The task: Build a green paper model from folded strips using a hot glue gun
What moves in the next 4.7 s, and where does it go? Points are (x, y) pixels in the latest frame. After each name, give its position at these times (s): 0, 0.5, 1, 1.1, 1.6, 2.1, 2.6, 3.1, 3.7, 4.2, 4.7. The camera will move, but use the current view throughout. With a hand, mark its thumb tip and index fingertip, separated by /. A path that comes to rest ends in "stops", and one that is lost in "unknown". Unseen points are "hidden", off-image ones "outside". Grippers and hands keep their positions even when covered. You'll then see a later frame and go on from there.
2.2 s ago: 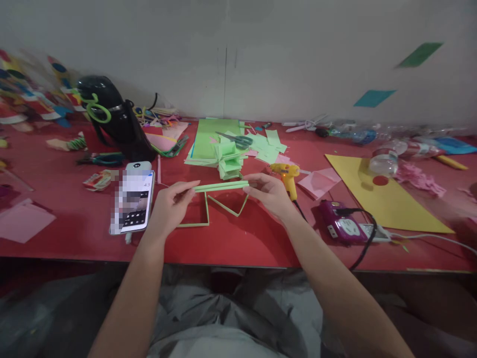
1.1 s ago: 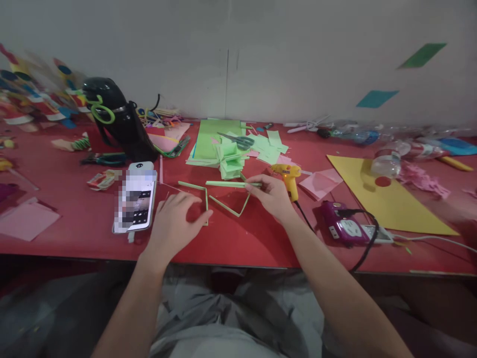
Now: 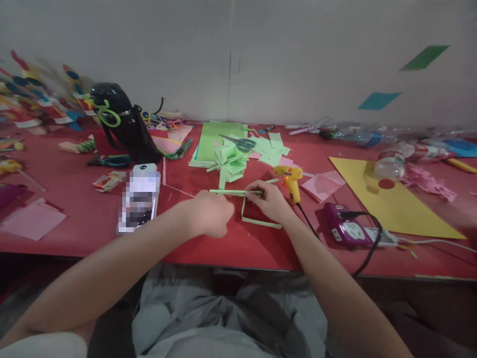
folded green paper strip: (222, 185) (225, 205) (226, 207) (227, 208) (229, 213) (223, 212) (214, 205) (214, 208) stops
folded green paper strip: (243, 208) (243, 208) (243, 208) (243, 208) (235, 214) (231, 213) (231, 208) stops
rolled green paper stick: (232, 193) (235, 195) (235, 196) (238, 197) (239, 206) (234, 206) (234, 204) (232, 212) (233, 216) (225, 211) (225, 211)
rolled green paper stick: (232, 191) (234, 193) (235, 195) (237, 196) (238, 204) (234, 202) (236, 197) (236, 200) (256, 194) (268, 197) (272, 201)
left hand: (220, 226)/(217, 227) (219, 175)/(216, 186) (222, 185)/(222, 189) (226, 189)/(225, 190) (235, 195)/(228, 196) (231, 197)/(223, 200) (223, 189)/(222, 191) (218, 191)/(218, 192) (217, 201)/(219, 196) (216, 201)/(218, 199) (218, 191)/(216, 193)
right hand: (245, 193)/(246, 193) (243, 194)/(243, 194) (241, 196)/(241, 196) (240, 198)/(239, 197) (237, 209)/(236, 207) (245, 203)/(244, 203) (250, 201)/(248, 200) (248, 203)/(246, 202) (272, 202)/(268, 201) (274, 204)/(271, 201) (285, 185)/(294, 188)

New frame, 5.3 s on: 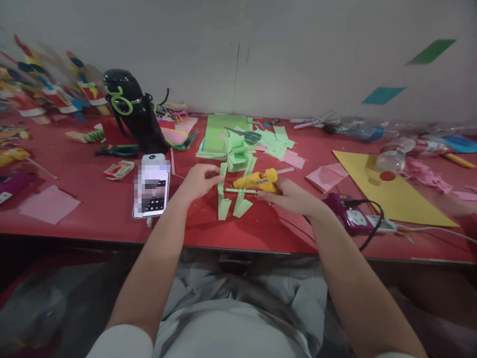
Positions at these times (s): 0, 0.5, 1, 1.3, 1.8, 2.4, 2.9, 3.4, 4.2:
yellow hot glue gun: (259, 180) (243, 179) (249, 178) (259, 178) (268, 180) (268, 180) (268, 180) (272, 181) (298, 172)
right hand: (257, 192)/(259, 194) (242, 190)/(249, 192) (249, 188)/(255, 191) (259, 189)/(267, 191) (268, 190)/(277, 195) (267, 190)/(273, 193) (267, 191)/(274, 194) (273, 192)/(285, 195) (287, 179)/(297, 175)

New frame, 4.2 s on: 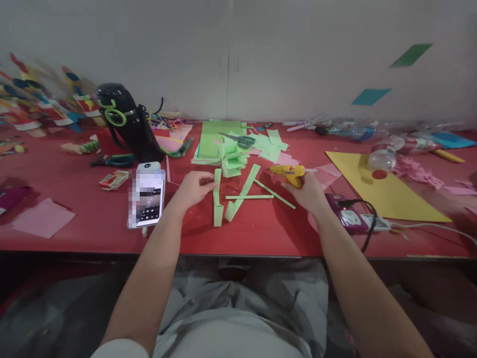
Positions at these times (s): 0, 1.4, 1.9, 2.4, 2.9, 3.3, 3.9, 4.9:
folded green paper strip: (242, 195) (243, 197) (261, 208) (256, 218) (256, 218) (256, 218) (256, 218) (268, 204)
rolled green paper stick: (250, 197) (264, 173) (265, 174) (248, 180) (230, 190) (231, 191) (232, 191) (238, 191)
right hand: (281, 182)/(291, 177) (253, 182)/(265, 192) (261, 185)/(272, 189) (258, 185)/(260, 193) (239, 189)/(235, 192) (239, 189)/(234, 191) (239, 191)/(235, 193) (247, 183)/(246, 182)

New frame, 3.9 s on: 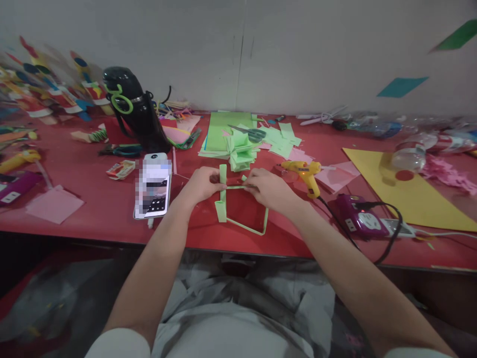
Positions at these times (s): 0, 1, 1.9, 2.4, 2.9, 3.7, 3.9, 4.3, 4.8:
folded green paper strip: (266, 218) (280, 203) (269, 200) (270, 199) (269, 204) stops
right hand: (247, 187)/(243, 189) (256, 179)/(255, 178) (268, 169)/(273, 167) (267, 183)/(270, 174) (268, 189)/(266, 188) (267, 188)/(264, 193) stops

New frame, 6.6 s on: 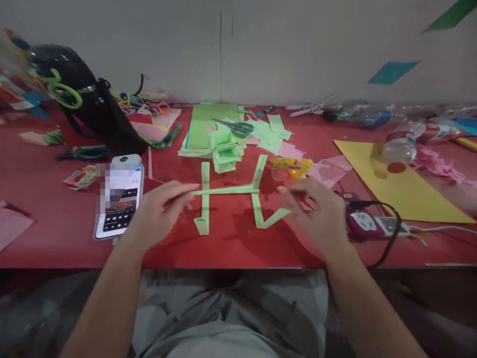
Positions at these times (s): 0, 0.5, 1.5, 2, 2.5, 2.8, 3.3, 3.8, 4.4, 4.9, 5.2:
rolled green paper stick: (224, 191) (157, 177) (126, 277) (124, 275) (121, 274) (125, 271) (127, 268) (127, 268) (130, 228) (208, 203) (227, 200)
yellow hot glue gun: (294, 167) (275, 179) (231, 205) (231, 207) (256, 198) (297, 204) (302, 212) (304, 214) (324, 195) (305, 178) (304, 177)
left hand: (194, 196)/(198, 191) (181, 211)/(181, 205) (200, 245)/(203, 239) (199, 244)/(202, 240) (197, 242)/(203, 238) (199, 242)/(204, 238) (197, 240)/(203, 237) (198, 240)/(204, 237) (197, 238)/(198, 222) (187, 204)/(190, 203) (209, 203)/(209, 198)

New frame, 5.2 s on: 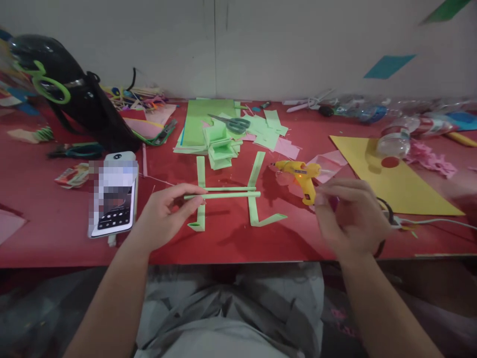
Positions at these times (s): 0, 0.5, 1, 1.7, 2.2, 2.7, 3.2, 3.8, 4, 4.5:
folded green paper strip: (253, 207) (253, 207) (253, 207) (251, 190) (252, 203) stops
rolled green paper stick: (223, 196) (224, 197) (224, 218) (228, 221) (235, 222) (235, 223) (232, 222) stops
left hand: (205, 199)/(206, 195) (202, 201)/(208, 194) (191, 230)/(199, 222) (193, 228)/(202, 228) (194, 227)/(208, 225) (194, 230)/(207, 225) (191, 230)/(203, 225) (200, 226)/(201, 228) (201, 226)/(198, 230) (204, 230)/(192, 238)
right hand: (317, 200)/(319, 194) (240, 200)/(234, 202) (238, 214)/(234, 219) (242, 220)/(241, 230) (266, 209)/(250, 213) (265, 230)/(266, 222) (275, 229)/(261, 223) (277, 225)/(259, 224) (267, 224)/(258, 222) (261, 224)/(260, 224)

